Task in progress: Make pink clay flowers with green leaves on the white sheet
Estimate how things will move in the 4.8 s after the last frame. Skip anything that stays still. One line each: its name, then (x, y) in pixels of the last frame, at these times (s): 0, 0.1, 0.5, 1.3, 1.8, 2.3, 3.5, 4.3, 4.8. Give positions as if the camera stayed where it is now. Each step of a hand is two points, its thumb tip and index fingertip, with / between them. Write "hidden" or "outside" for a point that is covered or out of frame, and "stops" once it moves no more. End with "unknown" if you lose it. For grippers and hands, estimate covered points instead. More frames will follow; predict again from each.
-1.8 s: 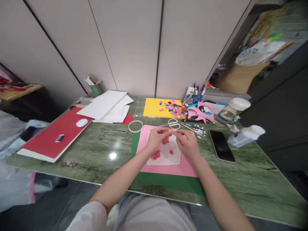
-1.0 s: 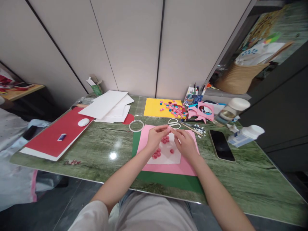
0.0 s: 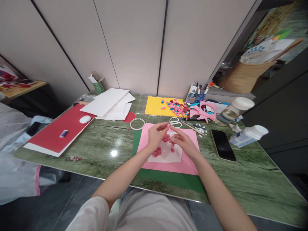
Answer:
small round pink petal piece: (168, 125) (168, 125) (168, 125) (169, 126) (169, 127) (170, 130) (173, 131) stops
left hand: (169, 127)/(168, 124) (169, 128)/(168, 124) (169, 127)/(169, 124) (169, 127)/(169, 125) (169, 128)/(169, 124) (169, 129)/(169, 126) (173, 133)/(173, 131) stops
right hand: (172, 139)/(170, 126) (172, 139)/(170, 126) (175, 136)/(170, 128) (177, 135)/(170, 129) (176, 135)/(170, 129) (178, 133)/(174, 129) (176, 133)/(174, 129) (176, 134)/(174, 131) (177, 134)/(175, 131)

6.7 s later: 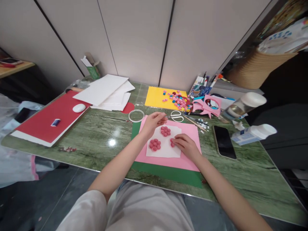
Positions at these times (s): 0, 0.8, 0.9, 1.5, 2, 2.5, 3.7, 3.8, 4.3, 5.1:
white tape roll: (136, 116) (136, 116) (136, 116) (136, 116) (136, 116) (137, 115) (167, 119) stops
left hand: (164, 114)/(165, 116) (165, 115)/(166, 117) (165, 115)/(166, 117) (163, 114)/(165, 115) (147, 102)/(148, 103) (142, 120)/(142, 117) (171, 128)/(171, 124) (172, 129)/(173, 126) (172, 131)/(173, 128) (171, 132)/(172, 130)
right hand: (176, 143)/(172, 141) (176, 143)/(171, 141) (177, 144)/(171, 141) (181, 143)/(173, 140) (177, 145)/(171, 144) (183, 144)/(172, 141) (182, 123)/(179, 117) (181, 125)/(177, 120) (182, 129)/(178, 125) (180, 130)/(179, 128)

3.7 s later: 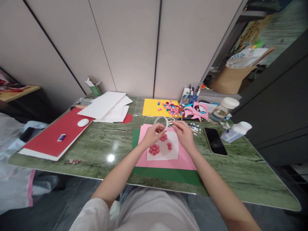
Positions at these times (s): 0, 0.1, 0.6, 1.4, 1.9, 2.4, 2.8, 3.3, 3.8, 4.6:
white tape roll: (161, 124) (162, 125) (162, 124) (161, 124) (163, 125) (152, 121) (138, 121) stops
left hand: (166, 132)/(166, 129) (167, 133)/(168, 130) (167, 134)/(168, 132) (167, 135)/(168, 134) (167, 136)/(168, 136) (158, 128)/(158, 126) (149, 125)/(148, 122) (168, 133)/(169, 132) (166, 133)/(167, 133) (165, 135)/(166, 135)
right hand: (175, 127)/(171, 122) (174, 128)/(170, 124) (175, 131)/(172, 129) (174, 133)/(173, 132) (174, 134)/(173, 134) unknown

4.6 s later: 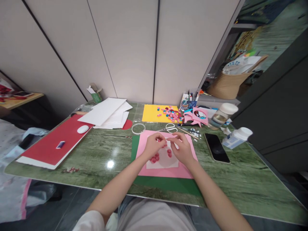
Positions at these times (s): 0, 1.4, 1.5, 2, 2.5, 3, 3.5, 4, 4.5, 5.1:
small round pink petal piece: (158, 116) (158, 116) (158, 116) (158, 116) (158, 116) (162, 121) (167, 129) (167, 137) stops
left hand: (164, 141)/(165, 142) (166, 143)/(168, 142) (165, 143)/(168, 143) (164, 141)/(169, 143) (160, 136)/(163, 134) unknown
right hand: (173, 143)/(168, 140) (171, 142)/(172, 141) (171, 142)/(172, 141) (173, 144)/(171, 146) (176, 141)/(175, 143) (185, 135)/(185, 136) (181, 134)/(188, 130) (170, 140)/(175, 134) stops

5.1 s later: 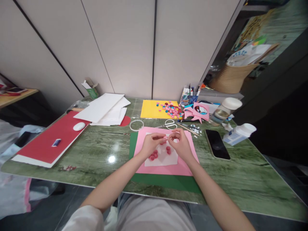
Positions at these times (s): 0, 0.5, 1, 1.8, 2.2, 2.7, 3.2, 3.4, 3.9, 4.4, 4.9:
small round pink petal piece: (167, 137) (166, 136) (166, 137) (164, 135) (164, 136) (157, 134) (160, 142) (160, 138) (159, 138) (164, 137) (164, 136)
left hand: (167, 140)/(166, 136) (167, 139)/(166, 136) (167, 140)/(167, 137) (165, 138)/(163, 134) (164, 138)/(163, 135) (159, 136)/(156, 132) (163, 143)/(160, 138) (162, 138)/(159, 134) (162, 139)/(159, 134) (165, 140)/(162, 136) (164, 137)/(163, 136)
right hand: (169, 139)/(173, 133) (170, 139)/(173, 132) (169, 139)/(173, 133) (172, 137)/(173, 131) (174, 136)/(174, 131) (177, 134)/(178, 129) (177, 134)/(178, 129) (176, 134)/(177, 129) (174, 136)/(173, 131) (168, 139)/(169, 134) (168, 139)/(168, 136)

